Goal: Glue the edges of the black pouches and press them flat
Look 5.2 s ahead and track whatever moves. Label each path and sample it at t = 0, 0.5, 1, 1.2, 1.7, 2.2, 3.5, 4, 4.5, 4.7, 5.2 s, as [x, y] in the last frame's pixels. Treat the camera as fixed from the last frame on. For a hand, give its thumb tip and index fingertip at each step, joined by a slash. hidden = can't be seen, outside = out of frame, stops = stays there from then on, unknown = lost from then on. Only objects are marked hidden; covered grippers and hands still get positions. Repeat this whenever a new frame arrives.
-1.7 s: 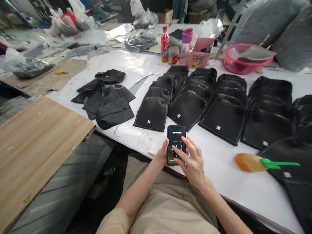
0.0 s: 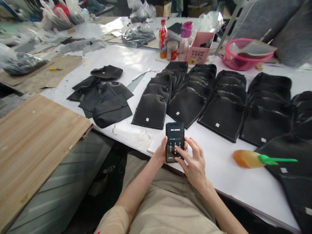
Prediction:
right hand: [178, 156]/[176, 148] [181, 155]/[180, 147] [174, 159]/[172, 152] [174, 159]/[172, 152] [180, 157]/[179, 150] [188, 154]/[187, 145] [192, 141]/[190, 134] [184, 138]/[181, 129] [192, 134]/[190, 127] [193, 133]/[188, 131] [188, 134]/[183, 140]

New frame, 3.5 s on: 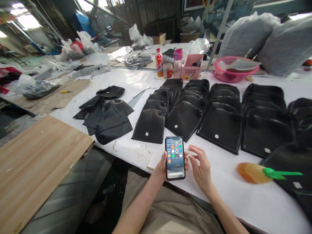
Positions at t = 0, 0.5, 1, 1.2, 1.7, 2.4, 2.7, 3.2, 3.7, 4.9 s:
left hand: [165, 151]/[187, 155] [168, 150]/[181, 150] [165, 152]/[187, 155] [165, 151]/[186, 155] [164, 151]/[188, 155] [164, 150]/[187, 155] [163, 150]/[187, 156] [164, 150]/[185, 154] [164, 149]/[185, 154] [163, 150]/[187, 155]
right hand: [191, 155]/[188, 148] [182, 152]/[178, 143] [190, 148]/[187, 141] [191, 146]/[187, 144] [187, 148]/[182, 154] stops

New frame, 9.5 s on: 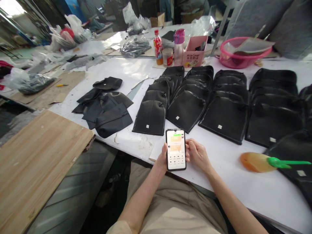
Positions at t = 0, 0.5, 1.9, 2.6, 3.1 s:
right hand: [188, 140]/[183, 146] [188, 140]/[183, 146] [183, 179]/[179, 172] [181, 175]/[175, 170] [190, 173]/[189, 166]

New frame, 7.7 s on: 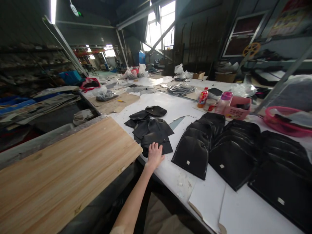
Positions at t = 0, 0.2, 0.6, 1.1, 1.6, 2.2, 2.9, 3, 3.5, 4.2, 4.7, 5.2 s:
black leather pouch: [155, 143] [155, 143] [155, 141] [171, 155] outside outside outside outside outside outside outside outside
left hand: [164, 155]/[163, 147] [160, 155]/[161, 149] [157, 148]/[158, 149] [161, 149]/[159, 143] [226, 230]/[217, 214] outside [219, 180]/[219, 181] [219, 181]/[220, 180] outside outside/[238, 229] [242, 229]/[228, 212] [238, 223]/[226, 209]

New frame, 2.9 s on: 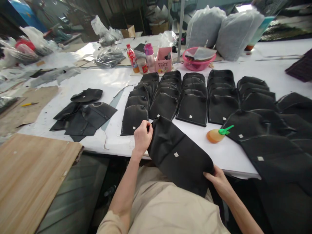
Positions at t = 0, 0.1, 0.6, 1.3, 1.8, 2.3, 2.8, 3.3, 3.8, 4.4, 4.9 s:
glue bottle with green nozzle: [216, 136] [216, 136] [216, 136] [216, 136] [216, 136] [216, 136] [217, 135] [214, 138] [209, 147] [213, 141] [209, 141]
black leather pouch: [178, 158] [181, 159] [192, 161] [180, 157] [176, 153] [175, 151] stops
left hand: [150, 126]/[151, 127] [150, 127]/[152, 126] [173, 160]/[172, 148] [170, 151]/[169, 146] [166, 145]/[163, 141] [164, 144]/[162, 141] [160, 149]/[155, 143] [176, 142]/[177, 137] [183, 143]/[181, 132] stops
right hand: [201, 171]/[198, 162] [205, 171]/[202, 163] [205, 170]/[203, 163] [198, 156]/[192, 156] [197, 152]/[192, 153] [201, 149]/[198, 151] [211, 141]/[224, 136] [206, 138]/[215, 133] [202, 152]/[205, 146] [206, 146]/[211, 139] [204, 146]/[207, 135]

